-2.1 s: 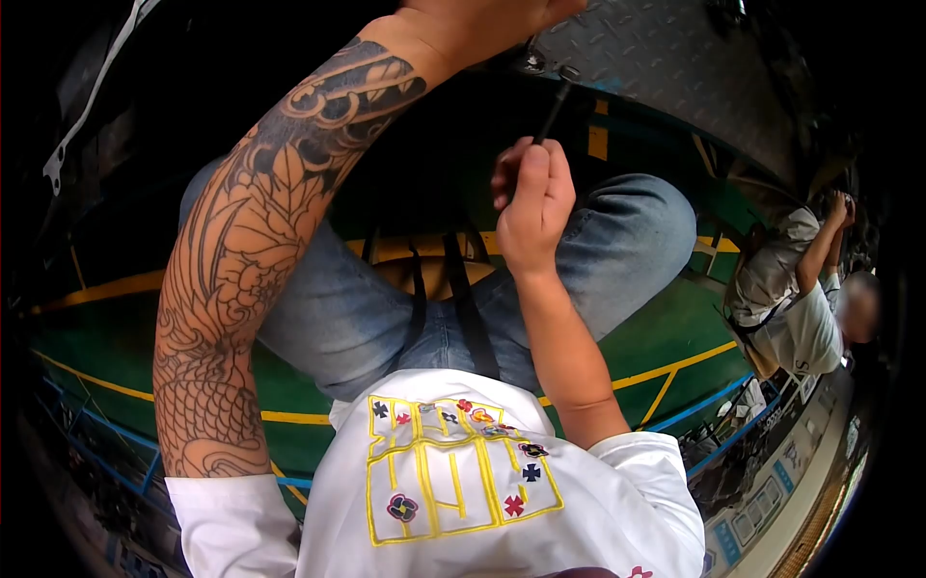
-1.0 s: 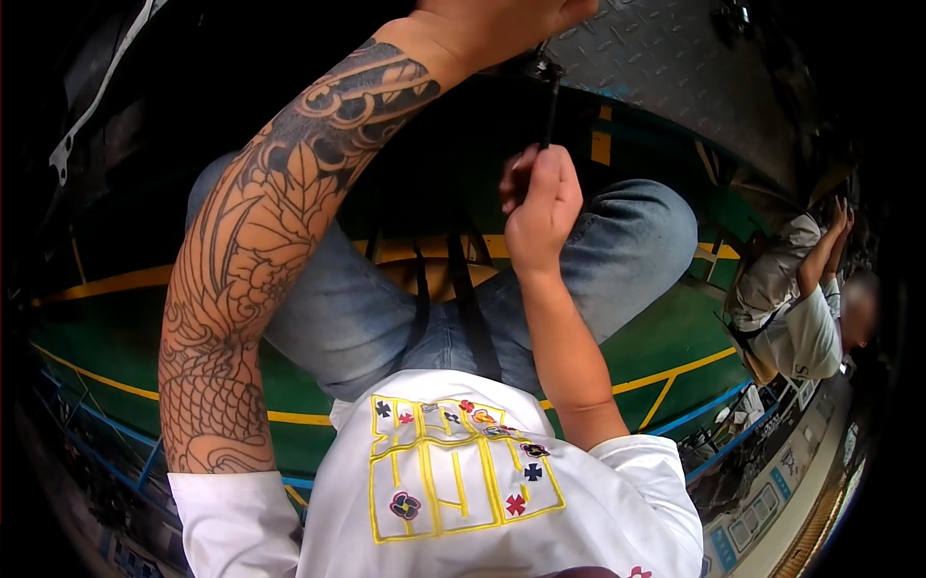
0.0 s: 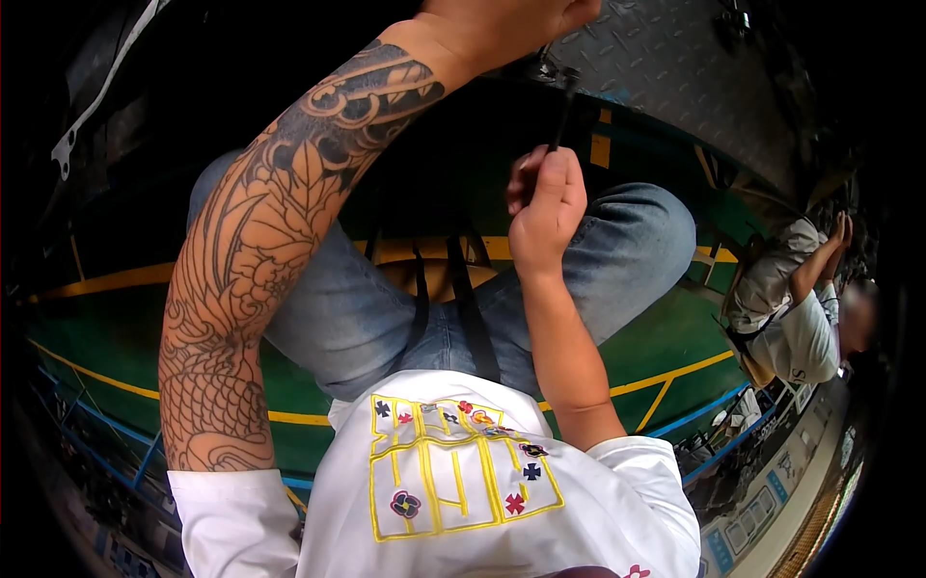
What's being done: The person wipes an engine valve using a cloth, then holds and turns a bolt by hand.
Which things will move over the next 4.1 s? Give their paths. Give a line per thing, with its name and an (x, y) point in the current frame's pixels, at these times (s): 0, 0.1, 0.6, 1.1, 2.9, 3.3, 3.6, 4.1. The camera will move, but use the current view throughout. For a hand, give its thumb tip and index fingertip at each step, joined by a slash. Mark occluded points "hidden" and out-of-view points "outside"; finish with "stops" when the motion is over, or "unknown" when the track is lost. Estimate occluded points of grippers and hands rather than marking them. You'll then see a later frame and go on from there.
long black bolt: (560, 124) (564, 127) (551, 117) (551, 120) (556, 129) (538, 119) stops

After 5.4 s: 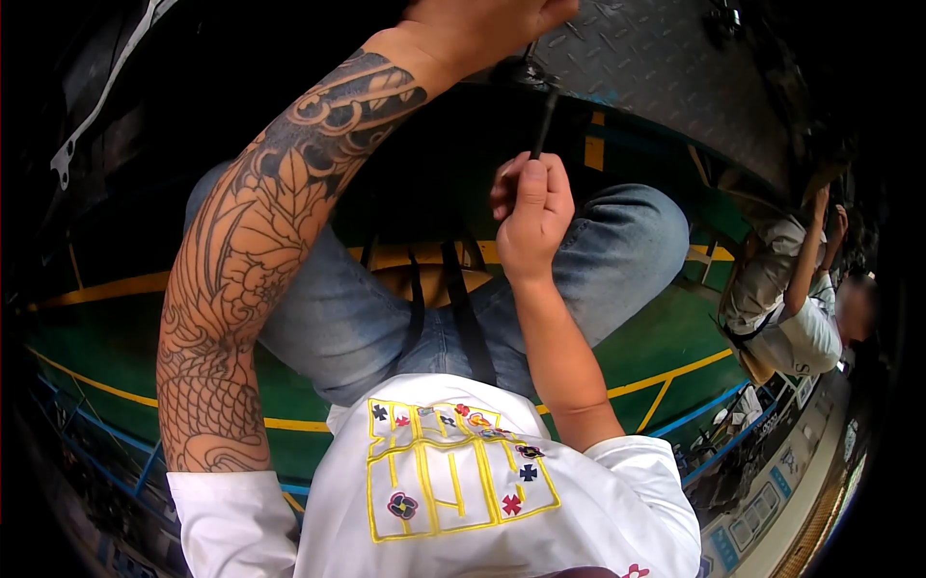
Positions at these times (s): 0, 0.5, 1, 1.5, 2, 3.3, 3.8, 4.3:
long black bolt: (543, 133) (554, 132) (548, 135) (552, 134) (545, 131) (553, 119) stops
metal engine valve: (530, 55) (529, 54) (529, 54) hidden hidden (565, 81) (553, 73) (540, 65)
right hand: (529, 157)/(504, 170) (536, 153)/(509, 166) (535, 155)/(508, 166) (536, 157)/(510, 167) (534, 152)/(509, 165) (541, 149)/(530, 137) (546, 145)/(532, 150) (547, 138)/(527, 142)

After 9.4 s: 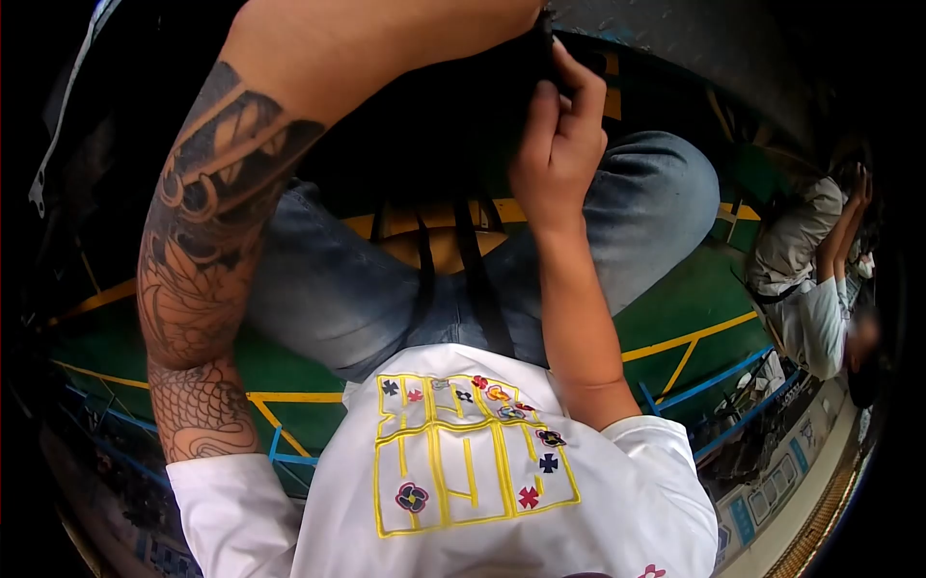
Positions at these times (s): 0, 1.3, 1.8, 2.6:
right hand: (547, 76)/(560, 39) (533, 95)/(552, 54) (534, 89)/(532, 82) (539, 98)/(548, 83)

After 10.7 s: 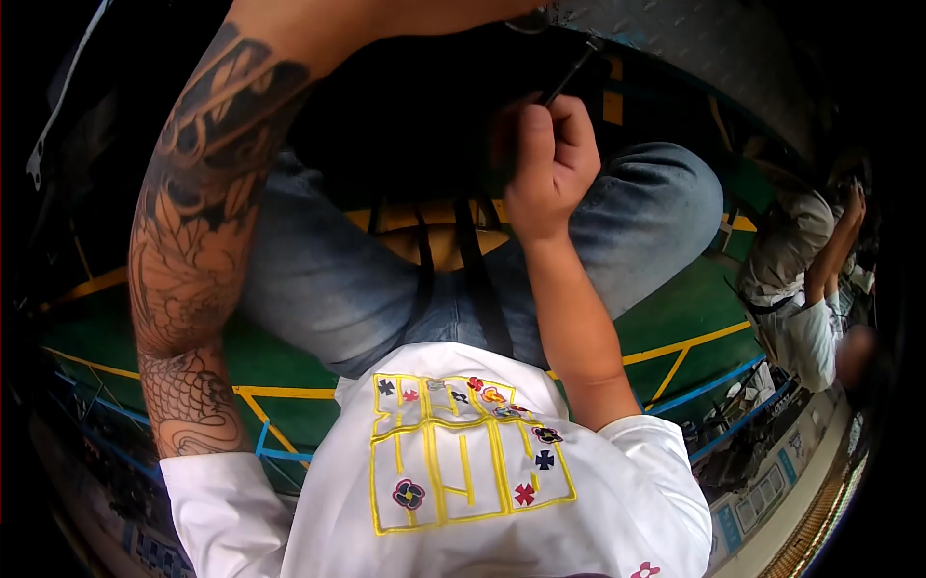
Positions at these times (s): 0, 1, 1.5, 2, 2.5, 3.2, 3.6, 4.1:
long black bolt: hidden (520, 168) (526, 204) (522, 219) (510, 162) (516, 169) (521, 209) (499, 145)

